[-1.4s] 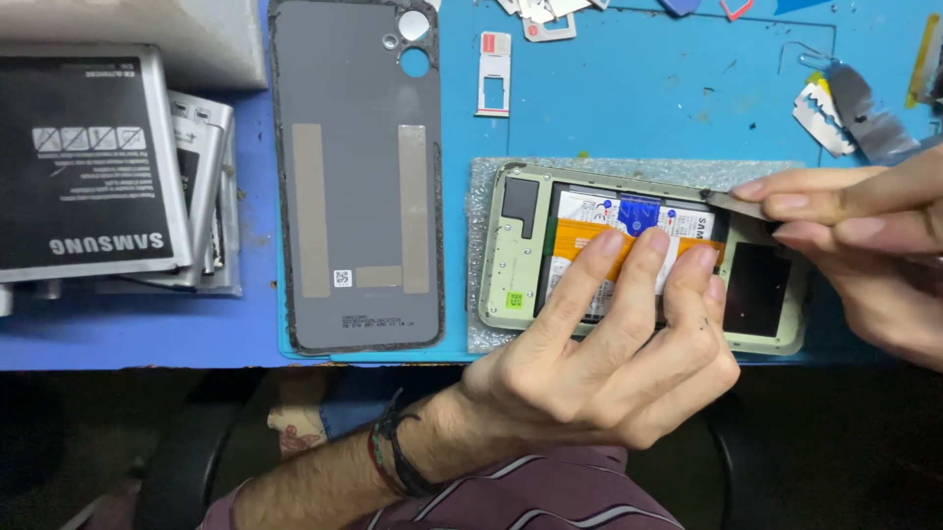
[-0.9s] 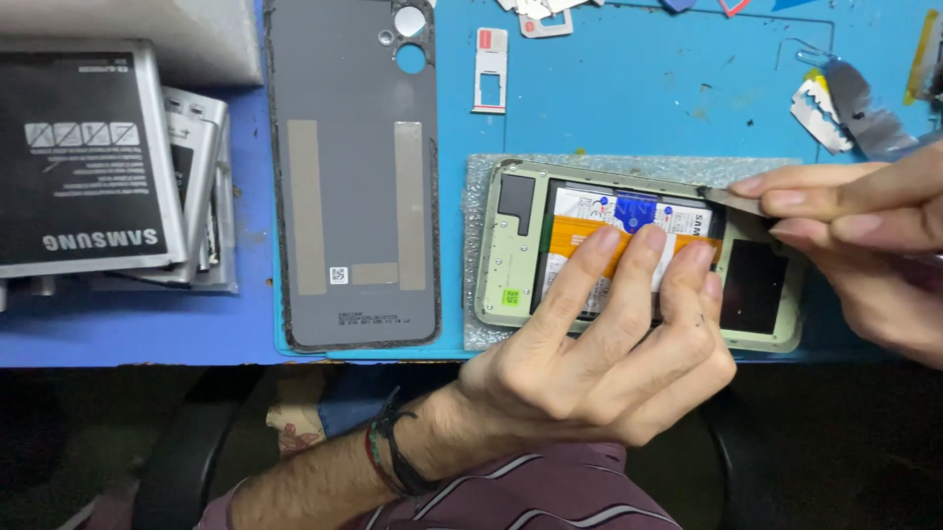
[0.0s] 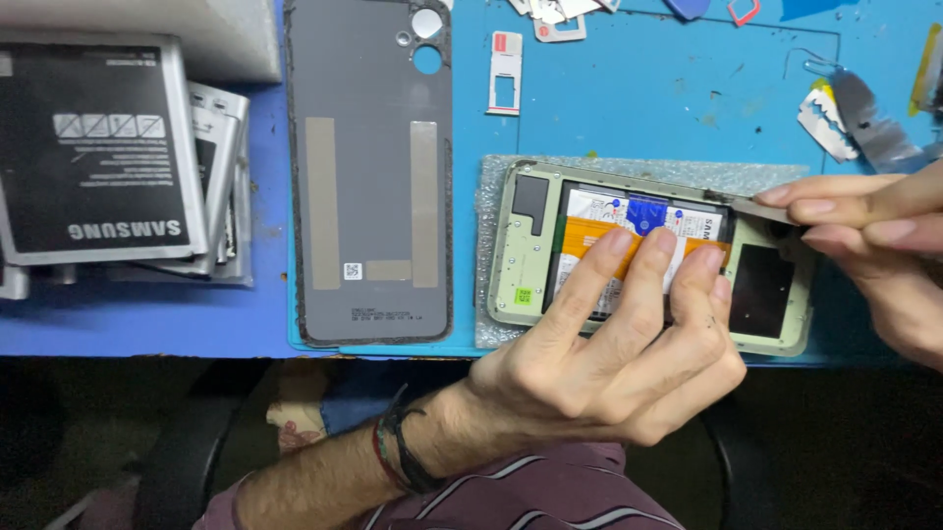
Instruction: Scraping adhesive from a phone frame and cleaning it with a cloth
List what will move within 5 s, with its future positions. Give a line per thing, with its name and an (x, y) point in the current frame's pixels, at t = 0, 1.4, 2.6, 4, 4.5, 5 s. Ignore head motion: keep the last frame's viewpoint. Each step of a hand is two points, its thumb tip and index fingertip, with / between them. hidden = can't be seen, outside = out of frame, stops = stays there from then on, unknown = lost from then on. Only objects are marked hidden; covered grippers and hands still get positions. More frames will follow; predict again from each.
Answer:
metal scraper knife: (775, 213) (748, 204) (786, 217) (741, 201) (718, 200) (699, 194)
right hand: (811, 214)/(791, 218) (791, 212)/(765, 207) (816, 221)/(804, 230) (785, 211)/(768, 202) (758, 207)/(740, 193) (742, 202)/(725, 200)

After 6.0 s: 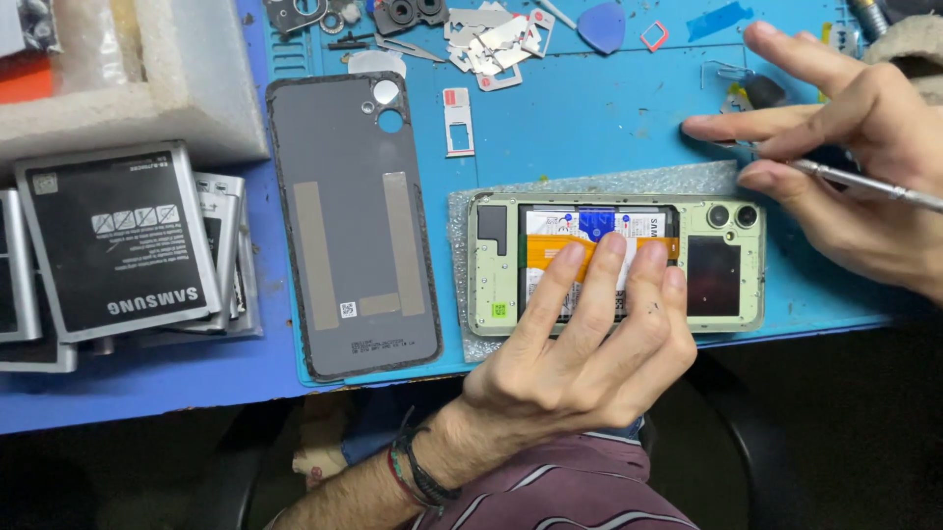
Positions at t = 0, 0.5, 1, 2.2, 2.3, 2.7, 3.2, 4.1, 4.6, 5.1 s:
green phone with exposed battery: (616, 264) (612, 266) (612, 267) (617, 319) (617, 323) (617, 316) (609, 312) (584, 311) (571, 311) (558, 310)
metal scraper knife: (847, 178) (887, 150) hidden (866, 224) (849, 234) (784, 271) (729, 345) (718, 356) (698, 344) (686, 280)
left hand: (675, 282)/(665, 285) (675, 279)/(655, 289) (671, 284)/(658, 292) (703, 297)/(698, 296) (713, 315)/(709, 319) (616, 355)/(623, 327) (622, 344)/(636, 305) (591, 366)/(625, 308) (575, 368)/(611, 311) (556, 367)/(592, 311)
right hand: (750, 162)/(792, 139) (847, 148)/(752, 137) unknown

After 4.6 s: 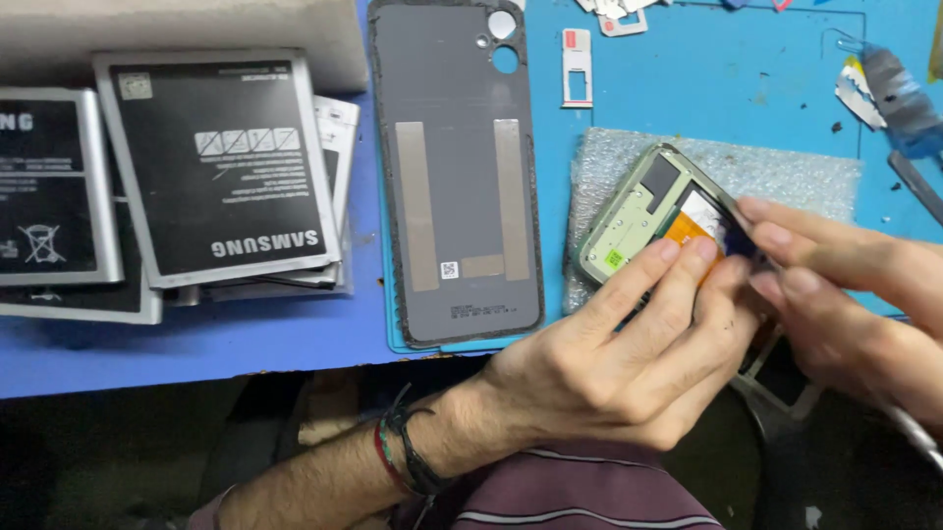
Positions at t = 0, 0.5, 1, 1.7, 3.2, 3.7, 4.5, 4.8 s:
green phone with exposed battery: (715, 280) (698, 278) (691, 271) (702, 277) (698, 275) (696, 277) (699, 282) (707, 285)
metal scraper knife: (818, 321) (792, 256) (785, 250) (776, 241) (769, 228) (784, 234) (766, 216) (755, 204)
left hand: (732, 340)/(755, 282) (708, 338)/(731, 281) (727, 300)/(729, 269) (714, 328)/(736, 270) (709, 330)/(734, 271) (712, 330)/(733, 273) (714, 334)/(734, 277) (741, 328)/(746, 285)
right hand: (796, 305)/(768, 240) (773, 252)/(730, 204) unknown

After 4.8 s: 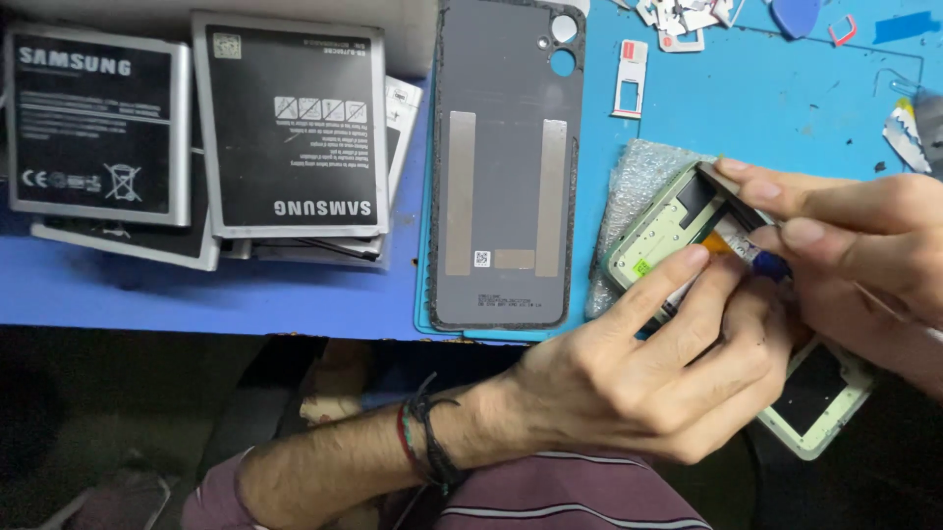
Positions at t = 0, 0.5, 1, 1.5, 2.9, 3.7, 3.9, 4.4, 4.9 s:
green phone with exposed battery: (738, 305) (830, 416) (823, 417) (794, 394) (784, 397) (773, 379) (771, 383) (760, 404) (761, 410)
metal scraper knife: (788, 236) (937, 288) (889, 337) (837, 349) (839, 330) (839, 320) (921, 266) (899, 250) outside
left hand: (769, 349)/(776, 310) (895, 469)/(874, 456) (844, 434)/(836, 407) (817, 423)/(818, 389) (799, 430)/(808, 387) (766, 401)/(785, 377) (766, 406)/(786, 382) (754, 401)/(784, 392) (755, 415)/(786, 399)
right hand: (794, 243)/(748, 195) (883, 246)/(910, 252) (891, 359)/(858, 314) (850, 374)/(801, 309) (867, 361)/(812, 297) (868, 342)/(807, 296) (931, 367)/(916, 323) (807, 287)/(804, 223) (917, 153)/(925, 184)

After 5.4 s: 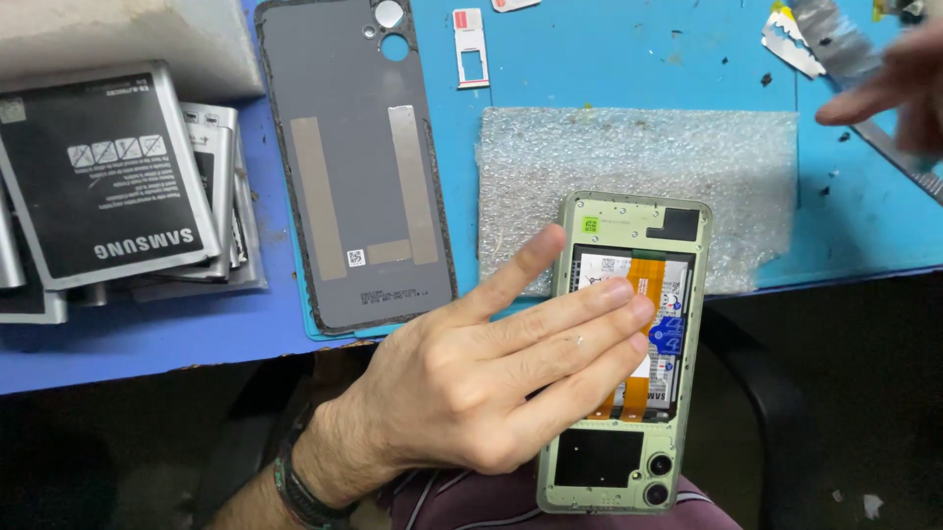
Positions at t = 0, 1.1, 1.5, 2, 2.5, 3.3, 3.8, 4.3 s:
green phone with exposed battery: (625, 349) (610, 316) (611, 320) (604, 330) (602, 334) (600, 339) stops
metal scraper knife: hidden (743, 219) (745, 212) (720, 203) (715, 201) (708, 206) (694, 206) (696, 205)
left hand: (615, 349)/(645, 339) (596, 339)/(625, 317) (600, 338)/(626, 316) (592, 345)/(623, 323) (594, 348)/(627, 324) (587, 349)/(626, 330) (583, 356)/(622, 334) (591, 350)/(627, 335)
right hand: (823, 82)/(800, 79) (776, 225)/(739, 223) (784, 208)/(740, 211) (736, 204)/(703, 203) (722, 195)/(701, 207) (706, 207)/(681, 199) (681, 204)/(663, 204) (688, 207)/(662, 187)

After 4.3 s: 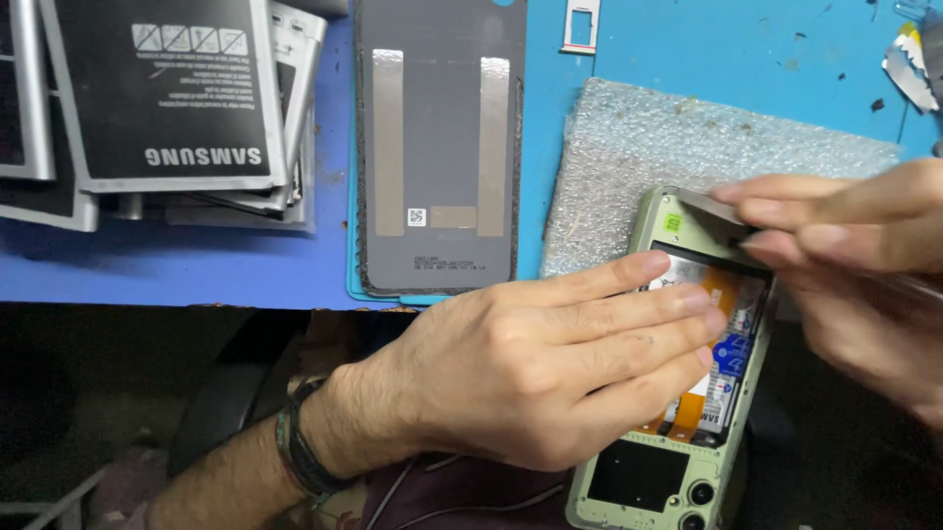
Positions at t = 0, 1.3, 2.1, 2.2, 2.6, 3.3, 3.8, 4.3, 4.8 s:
green phone with exposed battery: (679, 359) (677, 363) (680, 358) (678, 357) (673, 358) (677, 364) (670, 367) (692, 403) (902, 528)
metal scraper knife: (766, 230) (767, 231) (773, 225) (760, 220) (777, 222) (776, 215) (756, 252) (878, 208) outside
left hand: (673, 364)/(709, 355) (676, 362)/(709, 355) (677, 362)/(704, 351) (682, 361)/(704, 349) (668, 362)/(703, 353) (672, 363)/(707, 355) (670, 367)/(709, 355) (654, 419)/(726, 384) outside/(856, 500)
right hand: (759, 230)/(731, 205) (756, 228)/(737, 226) (772, 215)/(738, 210) (748, 205)/(732, 216) (785, 219)/(754, 212) (771, 201)/(750, 212) (746, 270)/(737, 252) outside (874, 220)/(926, 91)

